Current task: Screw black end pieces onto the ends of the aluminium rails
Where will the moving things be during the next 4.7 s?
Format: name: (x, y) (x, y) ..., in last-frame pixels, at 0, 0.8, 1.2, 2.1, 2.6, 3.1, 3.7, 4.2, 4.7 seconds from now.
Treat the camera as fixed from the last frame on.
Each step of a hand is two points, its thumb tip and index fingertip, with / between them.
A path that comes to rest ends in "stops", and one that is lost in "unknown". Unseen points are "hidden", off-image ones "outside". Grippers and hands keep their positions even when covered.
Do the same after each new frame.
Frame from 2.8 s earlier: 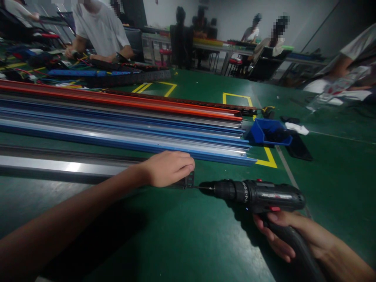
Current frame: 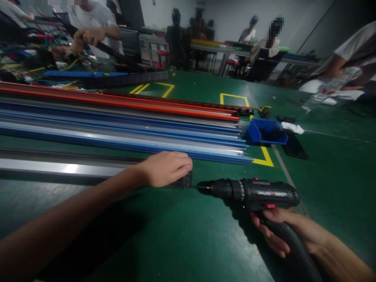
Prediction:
right hand: (264, 213)/(256, 223) (264, 212)/(253, 220) (265, 212)/(253, 220) (265, 212)/(249, 220) (266, 213)/(253, 223) stops

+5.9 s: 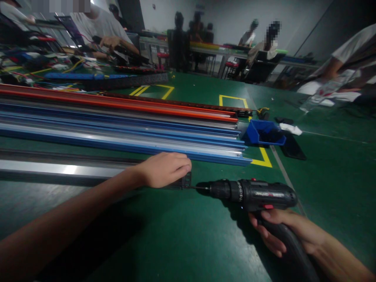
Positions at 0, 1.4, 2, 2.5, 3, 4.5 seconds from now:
black cordless drill: (262, 195) (260, 193) (260, 194) (260, 194) (266, 194) (292, 179)
left hand: (190, 169)/(188, 174) (191, 169)/(188, 173) (190, 169)/(188, 173) (190, 169)/(188, 173) (191, 168)/(188, 173) (229, 184)/(222, 184)
right hand: (262, 213)/(254, 224) (262, 212)/(252, 222) (260, 211)/(253, 221) (261, 211)/(249, 220) (269, 211)/(250, 216) (288, 192)/(269, 190)

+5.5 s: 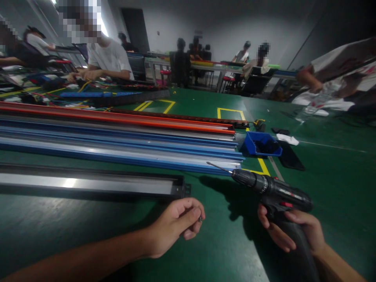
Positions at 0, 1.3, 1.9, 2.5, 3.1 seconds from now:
black cordless drill: (281, 195) (277, 203) (276, 203) stops
small screw: (201, 219) (187, 190) stops
left hand: (202, 209)/(201, 217) (184, 192)/(182, 185) (185, 194)/(181, 184) (185, 193)/(182, 185) (185, 196)/(185, 184)
right hand: (285, 212)/(264, 211) (286, 229)/(266, 237) (284, 229)/(263, 234) stops

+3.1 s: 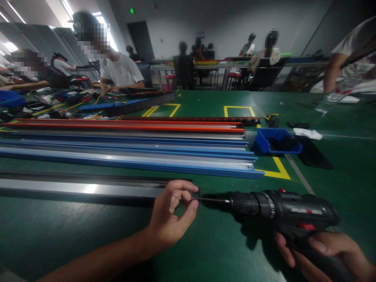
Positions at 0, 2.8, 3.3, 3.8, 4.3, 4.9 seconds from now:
black cordless drill: (295, 210) (281, 203) (284, 206) (284, 206) (284, 206) (280, 204)
small screw: (196, 198) (196, 184) (198, 189) (198, 192) stops
left hand: (193, 202)/(192, 190) (194, 175)/(188, 182) (194, 180)/(188, 187) (194, 183)/(187, 193) (191, 183)/(186, 188) (191, 184)/(187, 189)
right hand: (307, 239)/(282, 245) (293, 228)/(268, 229) (295, 230)/(273, 226) unknown

